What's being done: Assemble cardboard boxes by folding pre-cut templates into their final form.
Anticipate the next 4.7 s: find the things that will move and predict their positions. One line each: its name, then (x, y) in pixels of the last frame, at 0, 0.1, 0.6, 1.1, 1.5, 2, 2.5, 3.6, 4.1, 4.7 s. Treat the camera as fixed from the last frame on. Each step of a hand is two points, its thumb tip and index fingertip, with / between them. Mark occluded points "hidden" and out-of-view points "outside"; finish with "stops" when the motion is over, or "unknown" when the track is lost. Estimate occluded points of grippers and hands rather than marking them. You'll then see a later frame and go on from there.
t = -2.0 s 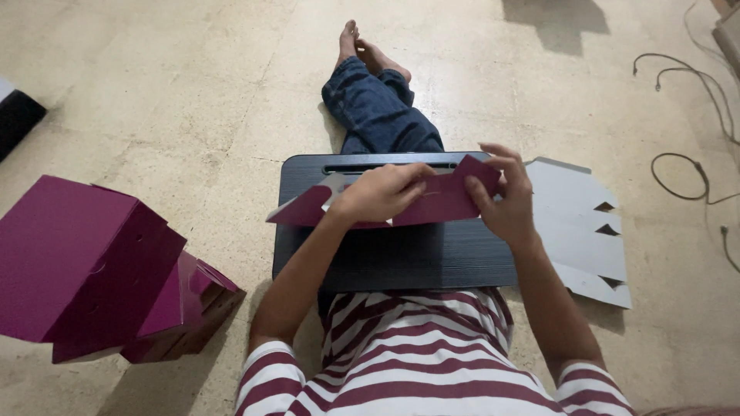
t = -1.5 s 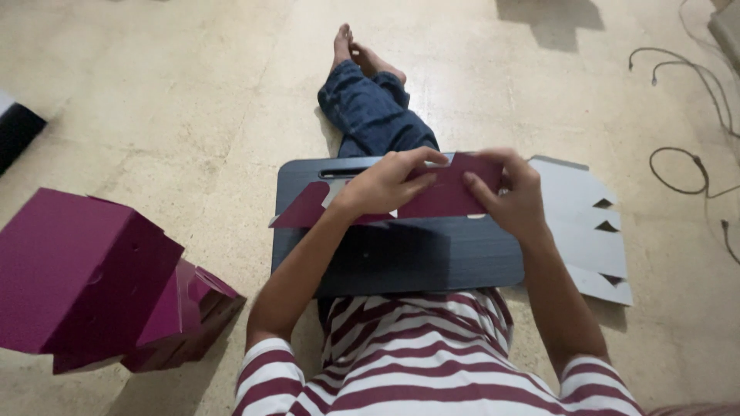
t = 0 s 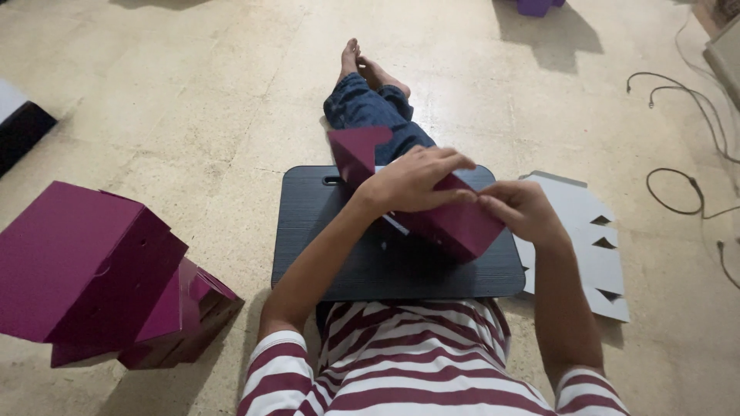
magenta cardboard box with hinged lid: (425, 203) (427, 196) (455, 142) (498, 139) (476, 184) (454, 192) (467, 217) (450, 205) (444, 200) (449, 205)
left hand: (471, 199)/(475, 169) (476, 190)/(483, 152) (504, 314)/(514, 307) (472, 229)/(480, 178) (429, 205)/(462, 177) (403, 188)/(423, 163) (390, 191)/(418, 177) (407, 213)/(417, 196) (407, 210)/(416, 191) (421, 227)/(430, 218)
right hand: (481, 198)/(472, 199) (482, 191)/(475, 190) (510, 153)/(499, 145) (490, 174)/(495, 164) (443, 207)/(457, 197) (456, 243)/(461, 250) (485, 258)/(473, 270) (479, 232)/(470, 236) (462, 225)/(452, 230) (456, 226)/(457, 224)

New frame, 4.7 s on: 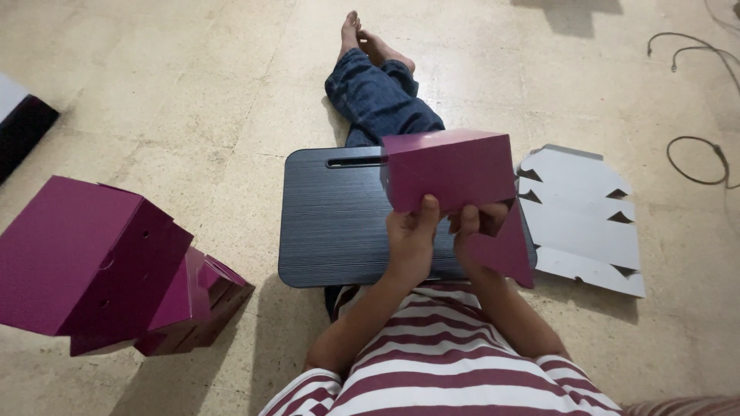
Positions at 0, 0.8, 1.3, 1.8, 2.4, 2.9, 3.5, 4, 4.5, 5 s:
magenta cardboard box with hinged lid: (457, 185) (458, 189) (447, 185) (472, 178) (471, 170) (479, 163) (448, 130) (442, 157) (441, 149) (429, 148)
left hand: (427, 209)/(436, 199) (428, 200)/(439, 208) (419, 188)/(429, 186) (415, 254)/(416, 261) (434, 234)/(380, 184) (434, 226)/(387, 181) (411, 191)/(363, 165) (413, 198)/(369, 177) (400, 201)/(395, 172) (408, 207)/(405, 203)
right hand: (464, 206)/(465, 204) (445, 199)/(444, 206) (441, 194)/(444, 205) (479, 167)/(465, 180) (492, 141)/(482, 156) (494, 135)/(471, 136) (415, 244)/(411, 236) (436, 210)/(435, 191) (436, 210)/(436, 194) (424, 220)/(420, 194)

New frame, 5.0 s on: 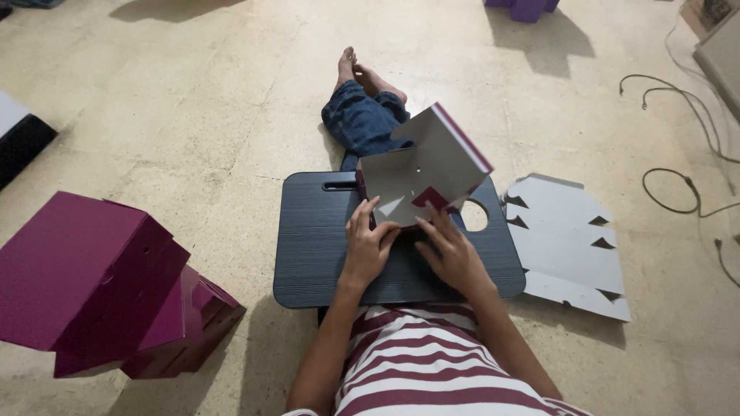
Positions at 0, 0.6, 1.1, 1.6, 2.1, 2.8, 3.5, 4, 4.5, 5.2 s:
magenta cardboard box with hinged lid: (421, 176) (421, 173) (430, 186) (431, 191) (428, 191) (418, 194) (420, 206) (433, 203) stops
left hand: (400, 231)/(397, 228) (401, 234)/(397, 232) (401, 225)/(397, 222) (407, 218)/(403, 216) (411, 222)/(407, 221) (424, 240)/(417, 237) (387, 189)/(383, 175) (381, 200)/(376, 166) (384, 196)/(378, 177) (390, 203)/(382, 181)
right hand: (415, 244)/(412, 219) (425, 226)/(426, 205) (469, 217)/(466, 212) (455, 213)/(455, 202) (435, 211)/(445, 202) (430, 233)/(437, 228) (448, 214)/(460, 209) (478, 188)/(473, 198) (479, 192)/(472, 203) (481, 197)/(475, 208)

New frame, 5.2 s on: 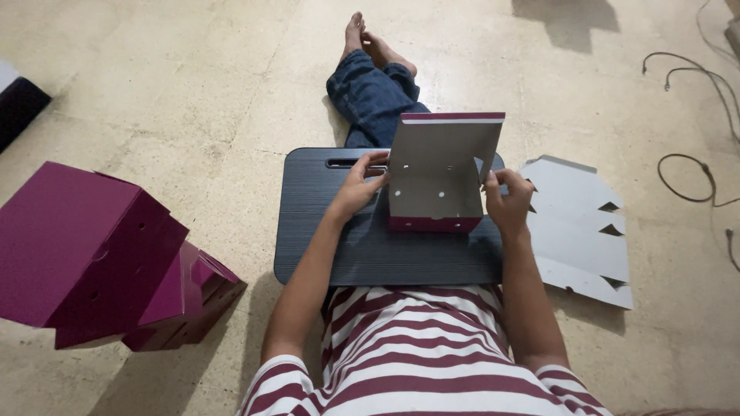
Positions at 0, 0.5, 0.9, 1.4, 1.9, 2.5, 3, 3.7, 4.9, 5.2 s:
magenta cardboard box with hinged lid: (439, 179) (433, 175) (435, 186) (436, 190) (426, 189) (426, 189) (424, 190) stops
left hand: (396, 175)/(389, 151) (375, 173)/(378, 145) (387, 166)/(384, 144) (394, 177)/(391, 148) (388, 170)/(380, 145) (388, 169)/(380, 144) (386, 169)/(382, 145) (385, 179)/(389, 163) (395, 214)/(407, 175) (392, 219)/(410, 180)
right hand: (491, 171)/(485, 183) (476, 166)/(478, 179) (482, 172)/(479, 182) (489, 177)/(486, 184) (472, 185)/(473, 193) (469, 187)/(470, 194) (470, 187)/(471, 196) (495, 197)/(487, 185) (468, 216)/(472, 216) (471, 215)/(473, 215)

